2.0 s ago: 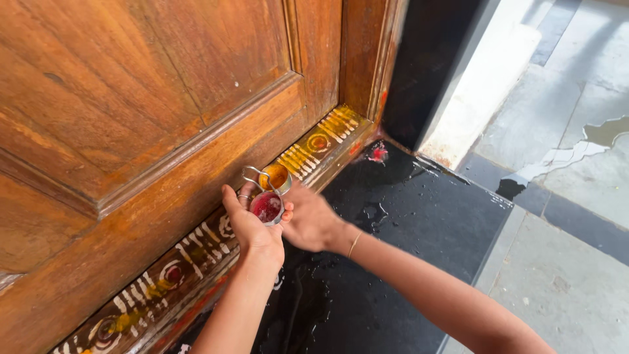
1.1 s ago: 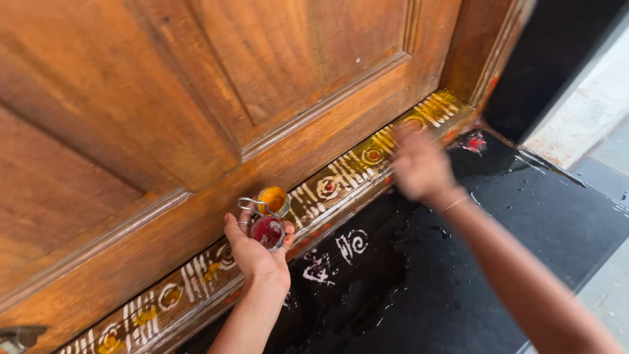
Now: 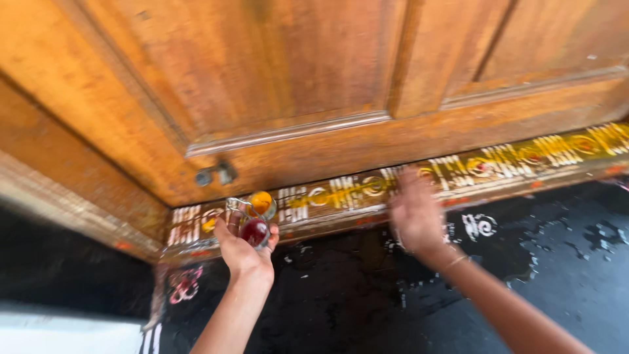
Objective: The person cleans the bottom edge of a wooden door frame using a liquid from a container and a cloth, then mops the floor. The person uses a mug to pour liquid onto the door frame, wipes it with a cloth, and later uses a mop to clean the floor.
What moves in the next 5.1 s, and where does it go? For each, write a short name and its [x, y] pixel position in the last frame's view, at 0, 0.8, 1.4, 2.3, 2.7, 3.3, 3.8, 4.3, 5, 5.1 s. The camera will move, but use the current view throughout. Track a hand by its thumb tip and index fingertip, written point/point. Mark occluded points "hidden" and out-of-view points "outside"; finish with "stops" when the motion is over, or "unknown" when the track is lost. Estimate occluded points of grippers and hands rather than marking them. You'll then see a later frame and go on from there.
twin-cup steel holder with red and yellow powder: [257, 219] [195, 233] [179, 224] [197, 225] [222, 219] [264, 221] [305, 229] [369, 251] [383, 257] [382, 257]
left hand: [217, 219]/[245, 207] [153, 239]/[184, 221] [134, 227]/[168, 208] [153, 229]/[186, 212] [180, 220]/[211, 207] [225, 218]/[254, 210] [272, 217]/[301, 211] [338, 229]/[370, 230] [353, 231]/[385, 235] [352, 230]/[384, 236]
right hand: [396, 197]/[407, 169] [306, 207]/[324, 179] [204, 239]/[208, 203] [224, 243]/[227, 222] [322, 214]/[324, 186] [330, 206]/[331, 182] [486, 173]/[479, 153] [531, 162]/[521, 147] [584, 149]/[576, 129] [587, 153]/[579, 132]

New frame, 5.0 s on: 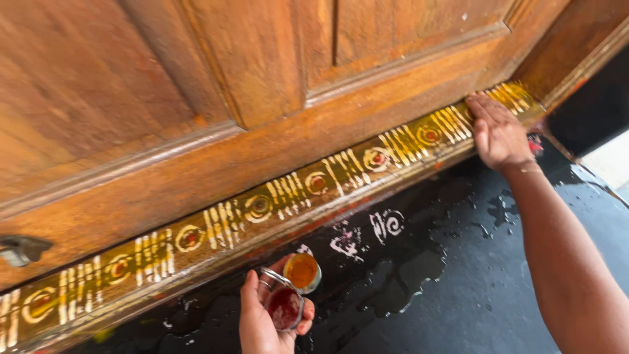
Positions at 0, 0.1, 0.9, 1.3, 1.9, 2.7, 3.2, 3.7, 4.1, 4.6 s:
twin-cup steel holder with red and yellow powder: [293, 290] [291, 290] [295, 300] [290, 313] [237, 350] [278, 304] [273, 279] [294, 276] [313, 282] [313, 282]
left hand: [250, 269]/[293, 259] [249, 268]/[293, 261] [256, 277]/[297, 272] [249, 285]/[295, 275] [190, 316]/[247, 299] [265, 281]/[281, 274] [265, 259]/[276, 254] [297, 257]/[300, 246] [300, 244]/[304, 239] [390, 192]/[394, 159]
right hand: [479, 117]/[469, 97] [482, 121]/[473, 99] [509, 108]/[508, 84] [513, 109]/[524, 107] [553, 150]/[559, 147] [410, 163]/[411, 156] [282, 236]/[273, 203] [293, 227]/[286, 191] [436, 151]/[434, 128] [472, 107]/[487, 86]

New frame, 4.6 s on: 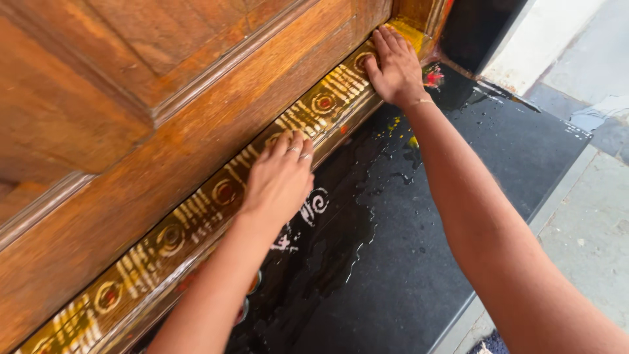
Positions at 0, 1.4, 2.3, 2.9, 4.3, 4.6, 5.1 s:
left hand: [306, 175]/[300, 141] [345, 171]/[329, 162] outside outside outside outside outside
right hand: [369, 57]/[380, 30] [446, 68]/[443, 62] outside outside outside outside outside

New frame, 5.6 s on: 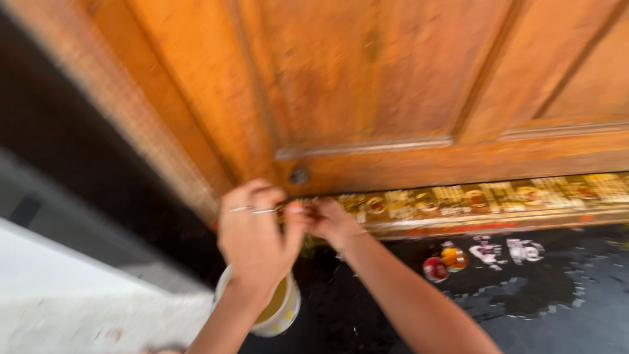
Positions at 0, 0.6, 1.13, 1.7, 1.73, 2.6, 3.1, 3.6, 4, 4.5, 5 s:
twin-cup steel holder with red and yellow powder: [444, 264] [444, 264] [444, 264] [444, 264] [444, 264] [444, 264] [446, 254] [429, 290] [424, 327] [427, 321] [427, 321]
left hand: [294, 207]/[278, 198] [387, 202]/[376, 194] [365, 203]/[351, 204] [326, 210]/[317, 210] [327, 208]/[317, 208] [461, 196]/[454, 177] [456, 253]/[441, 243] [420, 289]/[417, 293] [412, 337]/[412, 332] [460, 237]/[470, 203] [531, 235]/[522, 201]
right hand: [312, 193]/[312, 194] [574, 146]/[574, 149] [277, 250]/[272, 249] [229, 260]/[218, 265] [230, 260]/[219, 265] [559, 159]/[558, 159] [561, 171]/[562, 167] [458, 198]/[456, 191] [362, 224]/[373, 196] [524, 184]/[538, 170] [599, 186]/[614, 170]

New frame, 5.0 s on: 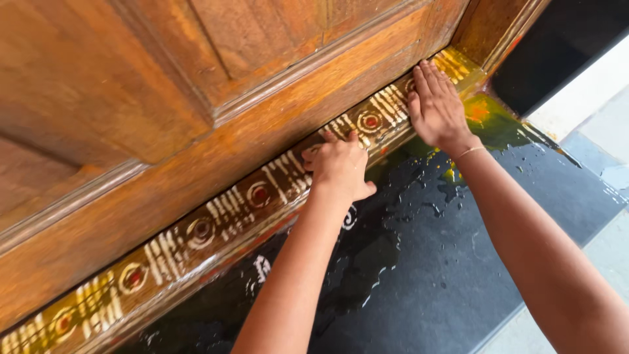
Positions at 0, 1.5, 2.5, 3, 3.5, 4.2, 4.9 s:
left hand: [368, 189]/[349, 149] [368, 186]/[351, 144] [219, 225]/[219, 216] [133, 240]/[125, 273] [147, 241]/[144, 257] [106, 263]/[100, 296] [199, 255]/[182, 261]
right hand: [416, 93]/[426, 65] [446, 63]/[485, 85] [394, 125]/[403, 117] [187, 267]/[200, 216] outside outside [413, 161]/[417, 157]

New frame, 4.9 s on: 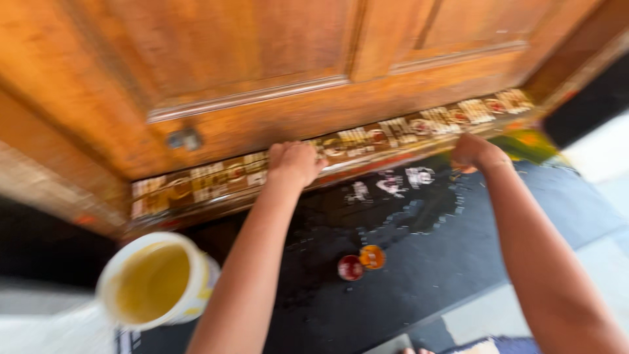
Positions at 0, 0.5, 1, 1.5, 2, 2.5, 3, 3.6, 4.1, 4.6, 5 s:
left hand: [327, 162]/[307, 167] [340, 167]/[317, 170] [289, 135]/[272, 143] [207, 163]/[197, 182] [245, 142]/[246, 150] [375, 135]/[357, 117] [335, 137]/[315, 136] [183, 203]/[168, 204] [209, 149]/[215, 171] [377, 144]/[358, 123] [409, 175]/[401, 161]
right hand: [464, 164]/[466, 163] [453, 167]/[459, 158] [249, 200]/[249, 203] [129, 261]/[111, 273] [207, 200]/[209, 203] [394, 126]/[397, 121] [270, 150]/[259, 150] [147, 243]/[143, 243] [190, 191]/[188, 194] [446, 97]/[441, 99] [507, 122]/[505, 122]

